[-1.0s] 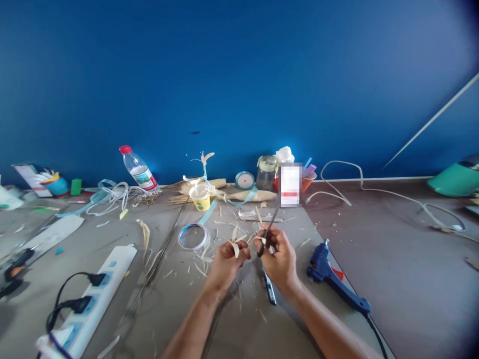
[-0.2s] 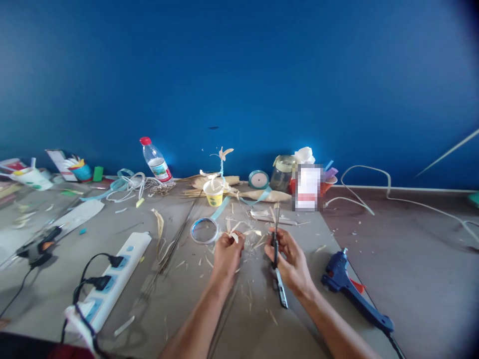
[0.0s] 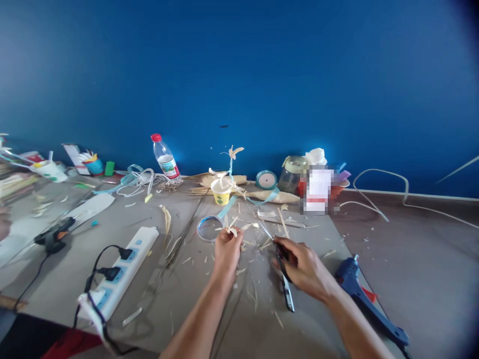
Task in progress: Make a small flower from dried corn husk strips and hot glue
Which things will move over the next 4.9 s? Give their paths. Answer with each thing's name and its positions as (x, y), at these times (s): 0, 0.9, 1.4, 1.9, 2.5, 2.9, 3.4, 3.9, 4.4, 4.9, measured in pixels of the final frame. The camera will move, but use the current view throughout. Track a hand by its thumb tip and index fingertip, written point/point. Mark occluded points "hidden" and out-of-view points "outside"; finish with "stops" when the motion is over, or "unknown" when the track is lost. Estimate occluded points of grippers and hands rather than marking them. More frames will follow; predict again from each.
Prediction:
corn husk flower: (233, 230) (237, 231) (237, 232) (238, 232) (239, 232) (242, 231) (258, 244) (254, 240) (258, 234) (261, 232)
black-handled scissors: (275, 243) (273, 253) (273, 254) (276, 255) (285, 253) (286, 241) (299, 238) stops
left hand: (244, 231)/(241, 236) (248, 235)/(245, 241) (248, 237)/(244, 243) (249, 237)/(246, 244) (251, 236)/(249, 243) (254, 235)/(253, 237) (266, 251)/(269, 255) (263, 242)/(263, 251) (262, 244)/(266, 242) (264, 239)/(267, 239)
right hand: (275, 259)/(271, 243) (275, 265)/(264, 256) (275, 265)/(263, 251) (278, 266)/(267, 253) (286, 261)/(276, 251) (288, 254)/(285, 231) (273, 249)/(269, 255) (275, 249)/(274, 256) (283, 242)/(281, 246) (284, 245)/(284, 250)

